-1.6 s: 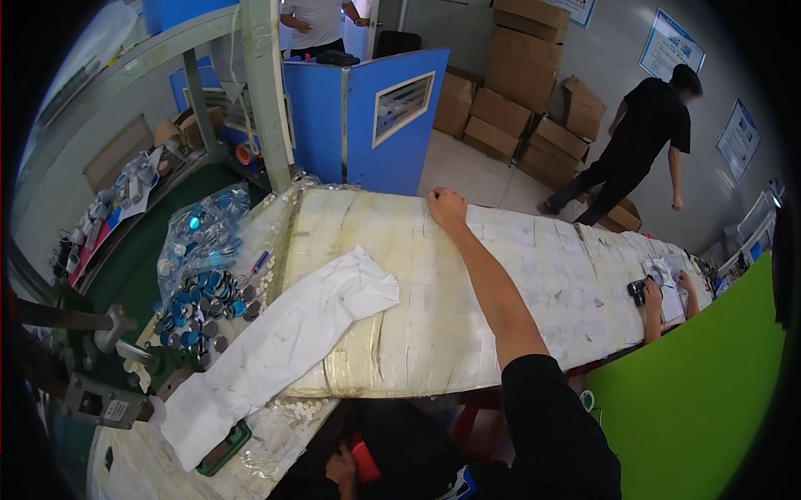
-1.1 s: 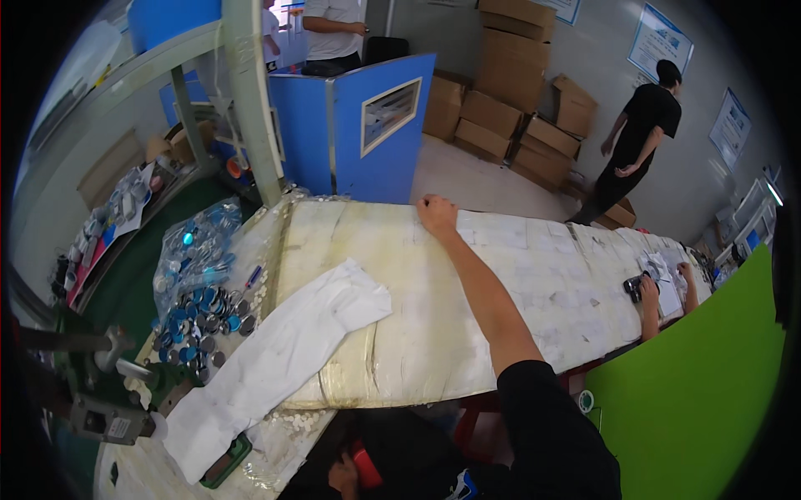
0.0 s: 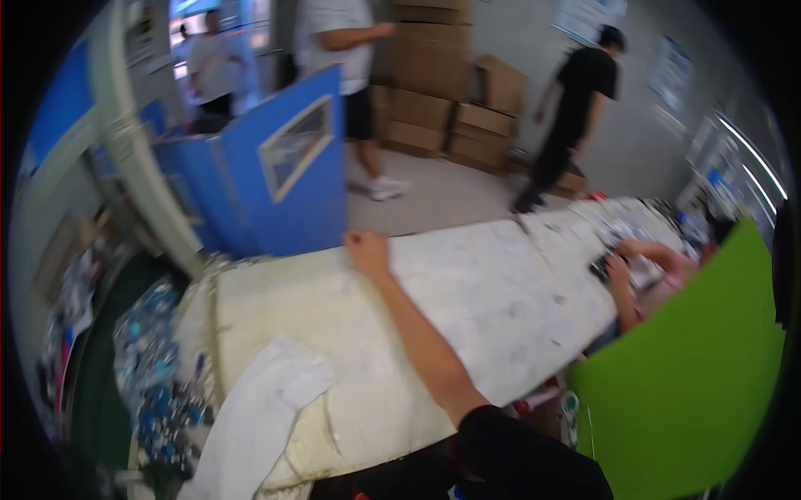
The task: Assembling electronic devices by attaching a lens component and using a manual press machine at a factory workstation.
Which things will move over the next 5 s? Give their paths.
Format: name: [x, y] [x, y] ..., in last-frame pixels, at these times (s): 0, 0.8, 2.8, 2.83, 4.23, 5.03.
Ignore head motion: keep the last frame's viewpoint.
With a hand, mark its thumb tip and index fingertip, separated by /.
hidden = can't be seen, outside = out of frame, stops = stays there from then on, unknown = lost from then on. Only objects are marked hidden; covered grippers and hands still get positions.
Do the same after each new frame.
left hand: [347, 499]/outside outside outside outside [353, 488]/[361, 496] [351, 492]/outside
right hand: [347, 237]/[350, 240] [354, 234]/[358, 238] [358, 240]/[360, 241] [357, 241]/[359, 242] [362, 247]/[366, 231] [358, 256]/[362, 241]

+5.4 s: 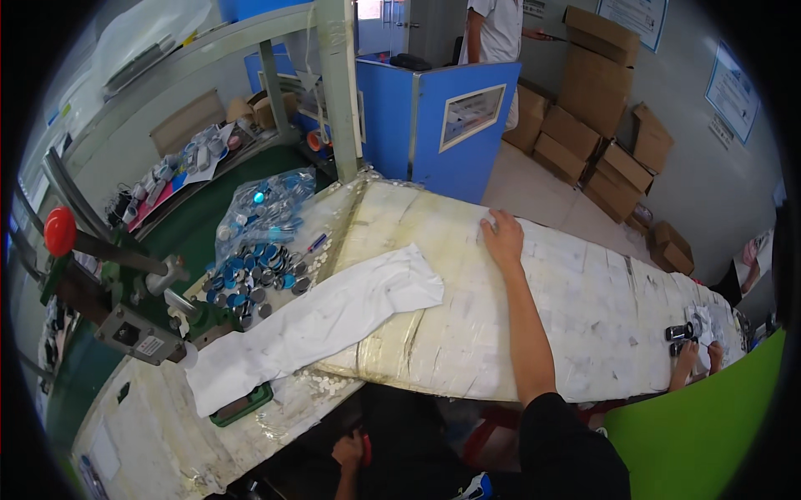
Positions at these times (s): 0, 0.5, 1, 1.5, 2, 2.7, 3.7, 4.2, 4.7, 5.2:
left hand: [356, 431]/[351, 443] [355, 432]/[349, 444] [355, 432]/[348, 443] [355, 432]/[349, 443] [357, 432]/[353, 445] [361, 429]/[359, 443] [365, 425]/[364, 437] stops

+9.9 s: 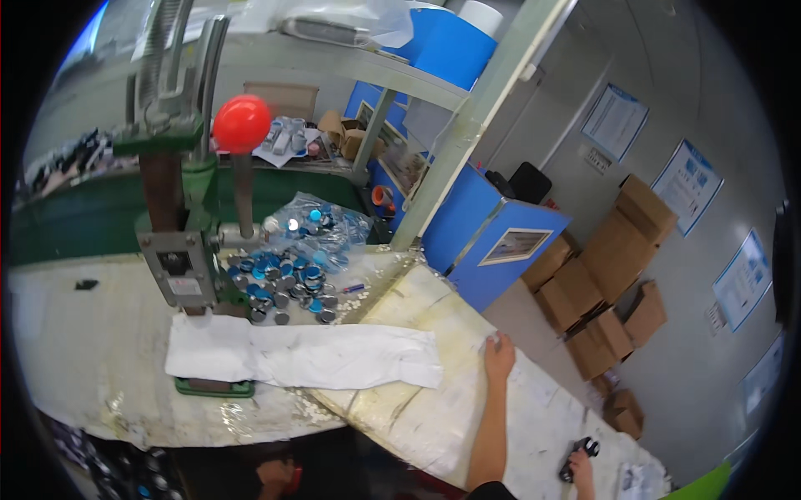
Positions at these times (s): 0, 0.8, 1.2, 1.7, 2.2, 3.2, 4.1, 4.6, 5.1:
black handheld fan with clear casing: [572, 462] [572, 462] [570, 447] [514, 389] [458, 361] [250, 432] [260, 455] stops
black handheld fan with clear casing: [586, 452] [586, 452] [581, 450] [525, 382] [476, 347] [468, 359] stops
round blue lens cap: hidden hidden hidden hidden hidden hidden [345, 359] [253, 412] [246, 422]
left hand: [291, 460]/[281, 469] [281, 454]/[267, 459] [281, 457]/[269, 453] [285, 455]/[276, 452] [295, 465]/[294, 462] [224, 423]/[259, 407] [236, 444]/[273, 439] [241, 445]/[278, 441] [243, 444]/[278, 451]
right hand: [490, 340]/[498, 335] [501, 366]/[516, 356] [554, 453]/[579, 456] [491, 403]/[524, 386] [443, 376]/[471, 356] [298, 314]/[307, 306] [351, 368]/[351, 357] [268, 422]/[261, 410] [260, 433]/[253, 423]

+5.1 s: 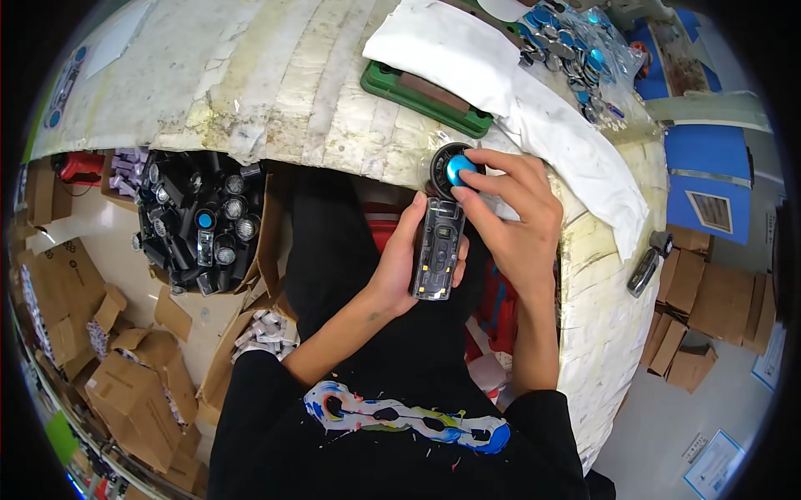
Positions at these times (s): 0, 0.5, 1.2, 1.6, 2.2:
black handheld fan with clear casing: [441, 225] [442, 224] [410, 244] [418, 268] [483, 298]
round blue lens cap: [459, 170] [459, 167] [392, 227] [401, 290] hidden
left hand: [418, 194]/[462, 224] [420, 198]/[468, 221] [368, 217]/[430, 244] [396, 242]/[437, 259] [450, 302]/[465, 264]
right hand: [470, 193]/[472, 176] [461, 206]/[469, 180] [403, 309]/[470, 172] [417, 313]/[476, 213] [477, 341]/[520, 260]

